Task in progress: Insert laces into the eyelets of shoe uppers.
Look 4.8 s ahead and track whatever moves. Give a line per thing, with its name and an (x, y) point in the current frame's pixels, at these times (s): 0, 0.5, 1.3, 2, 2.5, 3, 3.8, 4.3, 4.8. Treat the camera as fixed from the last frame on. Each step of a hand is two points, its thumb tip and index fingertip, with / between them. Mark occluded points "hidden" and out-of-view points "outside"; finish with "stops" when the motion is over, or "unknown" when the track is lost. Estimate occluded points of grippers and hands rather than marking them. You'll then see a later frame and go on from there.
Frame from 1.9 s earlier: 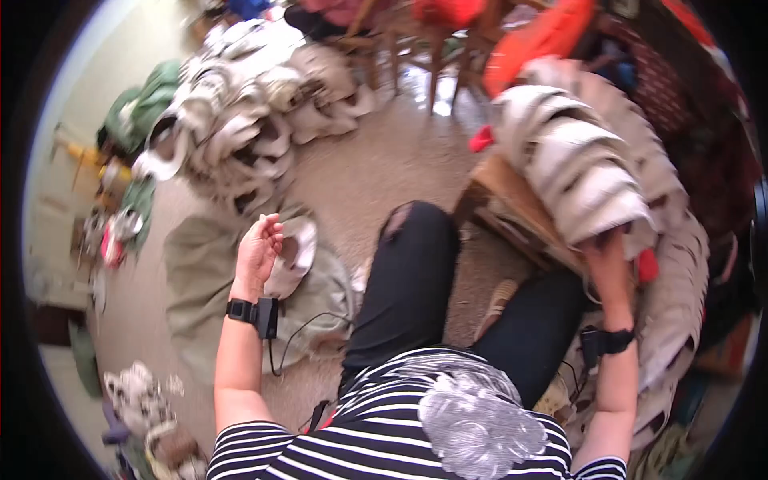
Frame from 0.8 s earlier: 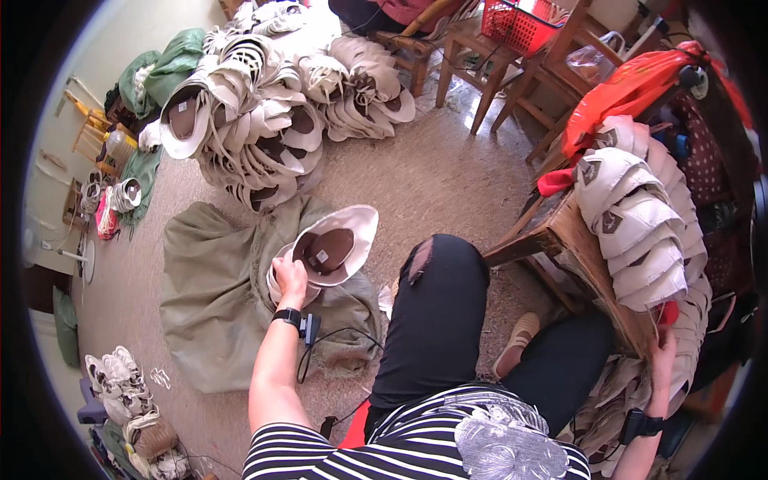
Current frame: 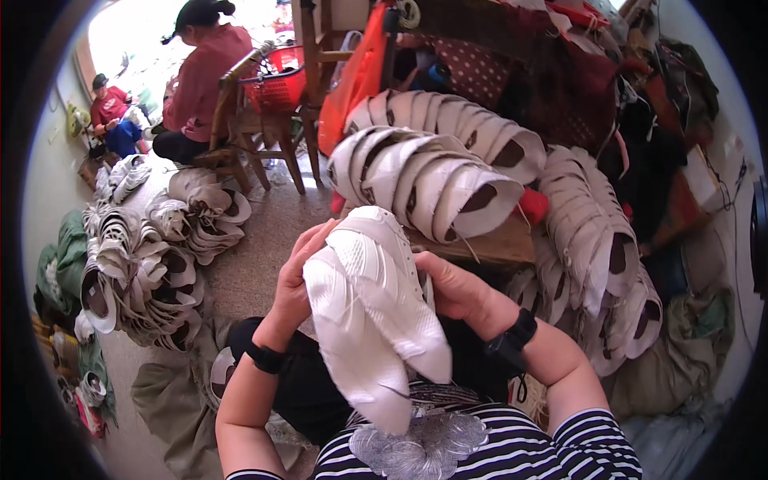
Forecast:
white shoe upper: (396, 288) (481, 310) (511, 320) (491, 315) (488, 319) (483, 324) (479, 313) stops
white shoe upper: (354, 342) (370, 315) (426, 342) (426, 342) (426, 342) (426, 342) hidden hidden hidden
flat white shoelace: hidden hidden hidden hidden hidden hidden hidden (523, 374) (530, 323)
nested stack of laced shoe uppers: (422, 182) (422, 182) (434, 193) (427, 176) (429, 182) stops
left hand: (337, 266)/(335, 226) (357, 296)/(368, 287) (475, 259)/(473, 283) (444, 213)/(446, 215) (469, 285)/(443, 262) (463, 283)/(458, 260) (461, 345)/(462, 287) (462, 343)/(461, 291) (509, 341)/(512, 345)
right hand: (414, 245)/(378, 261) (488, 301)/(507, 261) (530, 314)/(549, 288) (502, 283)/(513, 270) (494, 283)/(496, 275) (494, 290)/(500, 268) (528, 373)/(531, 371) (519, 372)/(525, 369) (557, 317)/(554, 303)

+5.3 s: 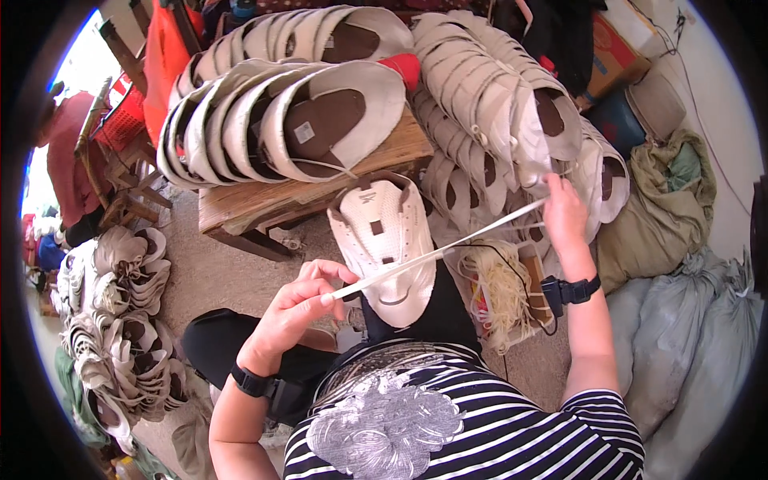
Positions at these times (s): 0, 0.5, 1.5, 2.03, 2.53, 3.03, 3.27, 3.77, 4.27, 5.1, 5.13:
flat white shoelace: (438, 252) (464, 267) (398, 264) (406, 259) (407, 260) (402, 258) (396, 258) (361, 258) (370, 269) (426, 258) (427, 258)
left hand: (334, 301)/(343, 319) (346, 297)/(359, 312) (384, 270)/(387, 261) (375, 273)/(390, 258) (374, 278)/(389, 263) (380, 273)/(380, 260) (379, 271)/(376, 258) (267, 264)/(266, 258) (135, 337)/(135, 331) (336, 259)/(347, 257) (328, 260)/(337, 256)
right hand: (553, 196)/(550, 182) (593, 212)/(592, 213) (411, 272)/(414, 263) (414, 262)/(419, 257) (408, 261)/(410, 256) (401, 260)/(409, 254) (393, 256)/(402, 255) (417, 263)/(420, 248) (503, 254)/(498, 253) (604, 279)/(599, 282) (604, 281)/(601, 285)

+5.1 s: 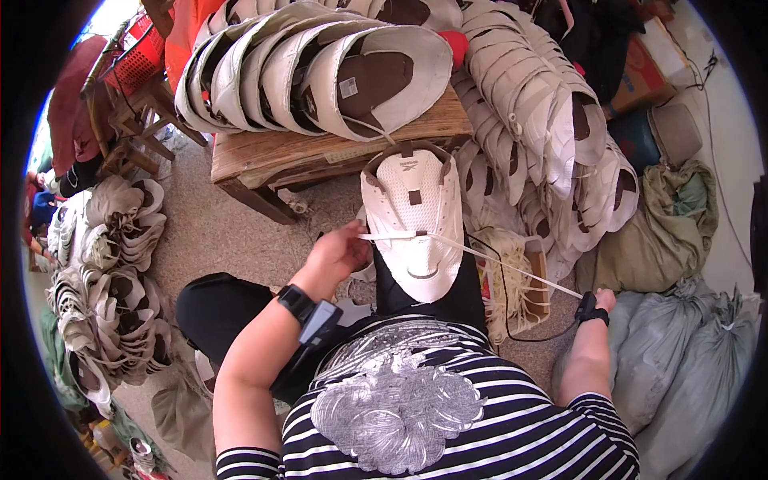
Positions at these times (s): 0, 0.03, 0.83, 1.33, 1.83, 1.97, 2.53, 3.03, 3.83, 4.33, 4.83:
flat white shoelace: (438, 238) (439, 238) (392, 232) (419, 231) (414, 232) (417, 232) (411, 232) (417, 228) stops
left hand: (351, 226)/(363, 226) (343, 226)/(353, 223) (158, 242)/(161, 228) (380, 219)/(384, 220) (399, 238)/(395, 245) (398, 238)/(393, 237) (382, 242)/(399, 214) (393, 235)/(384, 220) (396, 239)/(391, 238) (402, 233)/(395, 224) (398, 231)/(405, 208)
right hand: (603, 287)/(597, 290) (602, 290)/(599, 293) (500, 227)/(497, 227) (452, 230)/(458, 228) (449, 240)/(448, 231) (454, 241)/(453, 234) (451, 224)/(439, 212) (451, 227)/(445, 214) (425, 197)/(432, 210) (440, 229)/(446, 221) (434, 215)/(440, 217)

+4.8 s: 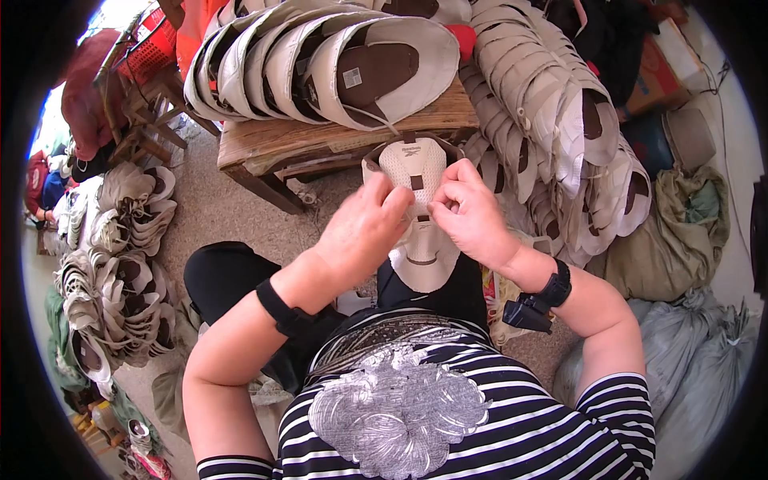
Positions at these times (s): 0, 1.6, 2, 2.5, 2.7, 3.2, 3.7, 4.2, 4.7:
flat white shoelace: (420, 218) (407, 223) (410, 223) (410, 223) (416, 220) (407, 219) (418, 200) (472, 120) (407, 197)
left hand: (397, 223)/(404, 200) (394, 214)/(390, 213) (397, 223)/(395, 212) (388, 223)/(386, 213) (402, 205)/(397, 211) (399, 164)/(403, 159) (415, 154)/(417, 138) (445, 209)/(440, 270) (399, 112)/(421, 164)
right hand: (434, 208)/(440, 210) (434, 215)/(440, 211) (434, 213)/(440, 211) (433, 216)/(440, 212) (433, 212)/(437, 210) (431, 175)/(425, 171) (428, 127)/(421, 126) outside (414, 227)/(416, 214)

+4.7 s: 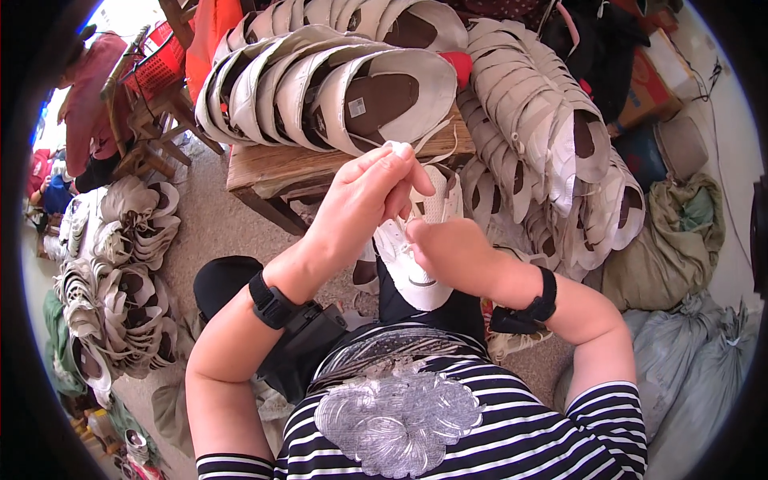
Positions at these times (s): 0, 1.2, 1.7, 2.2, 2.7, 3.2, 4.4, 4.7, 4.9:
flat white shoelace: (408, 222) (340, 178) (317, 193) (279, 205) (419, 237) stops
left hand: (402, 146)/(421, 193) (202, 145)/(225, 154) unknown
right hand: (415, 250)/(416, 237) (450, 155)/(438, 159) (442, 224)/(432, 212) (382, 257)/(386, 239) (658, 204)/(658, 208) (497, 215)/(489, 219) (452, 232)/(456, 231) (446, 234)/(442, 219) (454, 233)/(443, 212)

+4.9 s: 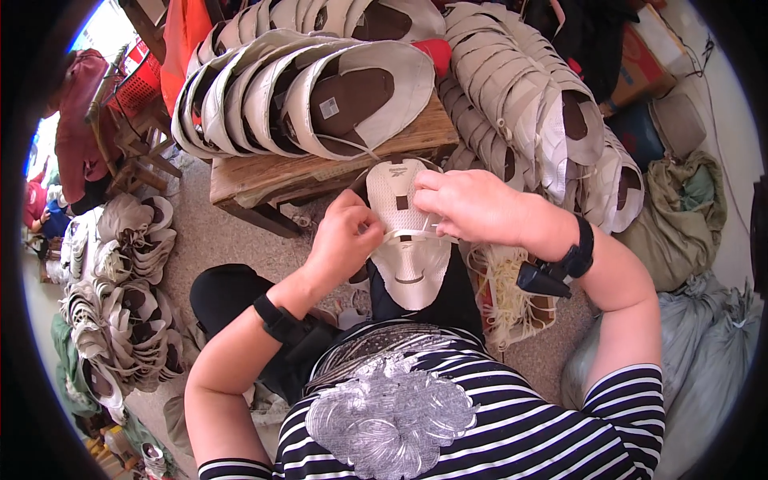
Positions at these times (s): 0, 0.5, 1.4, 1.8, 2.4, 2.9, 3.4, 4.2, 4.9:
white shoe upper: (406, 232) (405, 230) (388, 213) (409, 230) (407, 231) (411, 231) (411, 231) (406, 232) (403, 232)
flat white shoelace: (409, 233) (405, 230) (364, 180) (419, 205) (437, 203) (441, 208) (418, 220) (402, 224) (383, 221)
left hand: (383, 229)/(376, 231) (382, 231)/(370, 243) outside/(375, 20) (373, 243)/(366, 237) (389, 245)/(380, 235) (377, 229)/(374, 225) (363, 224)/(367, 201) (341, 211)/(343, 204) (241, 204)/(241, 198)
right hand: (442, 229)/(429, 208) (424, 222)/(432, 221) (418, 132)/(406, 128) (494, 95)/(472, 106) (605, 70)/(585, 65) (631, 78)/(615, 69) (482, 203)/(488, 196) (441, 250)/(443, 239) (424, 225)/(426, 218)

